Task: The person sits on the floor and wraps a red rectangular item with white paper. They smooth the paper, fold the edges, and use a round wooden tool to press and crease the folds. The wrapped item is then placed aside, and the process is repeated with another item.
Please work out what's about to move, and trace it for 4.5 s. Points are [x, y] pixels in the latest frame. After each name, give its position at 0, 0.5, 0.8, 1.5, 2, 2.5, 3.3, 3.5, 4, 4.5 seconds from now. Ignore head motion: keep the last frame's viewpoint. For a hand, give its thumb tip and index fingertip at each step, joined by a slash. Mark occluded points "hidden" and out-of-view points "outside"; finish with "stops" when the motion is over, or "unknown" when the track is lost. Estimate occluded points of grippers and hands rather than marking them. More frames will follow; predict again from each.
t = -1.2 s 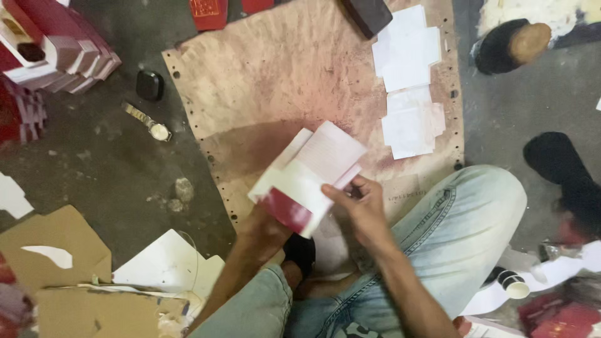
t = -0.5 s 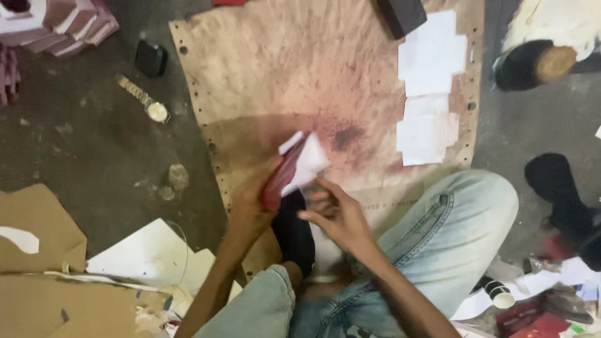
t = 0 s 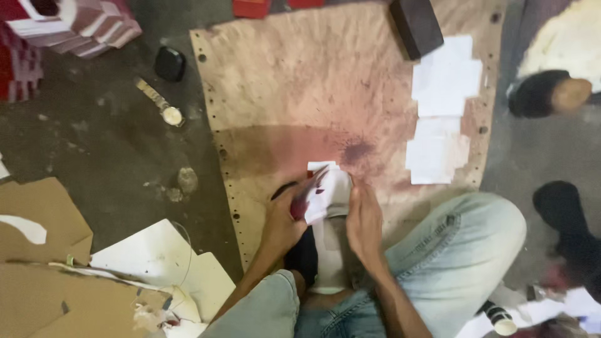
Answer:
stack of red and white paper box blanks: [322, 192] [317, 192] [299, 176] [301, 188] [322, 195] [314, 183] [318, 194] [301, 179] [307, 187] [311, 195]
left hand: [293, 198]/[291, 179] [300, 201]/[297, 184] [303, 197]/[294, 196] [282, 195]/[278, 181] [302, 202]/[297, 184] [304, 201]/[299, 185] [299, 196]/[295, 184] stops
right hand: [343, 199]/[342, 187] [338, 204]/[332, 195] [347, 196]/[343, 186] [334, 205]/[338, 189] [345, 203]/[344, 190] [339, 195]/[335, 188] [343, 192]/[337, 185] [339, 197]/[337, 186] [337, 208]/[336, 198] [338, 199]/[333, 191]

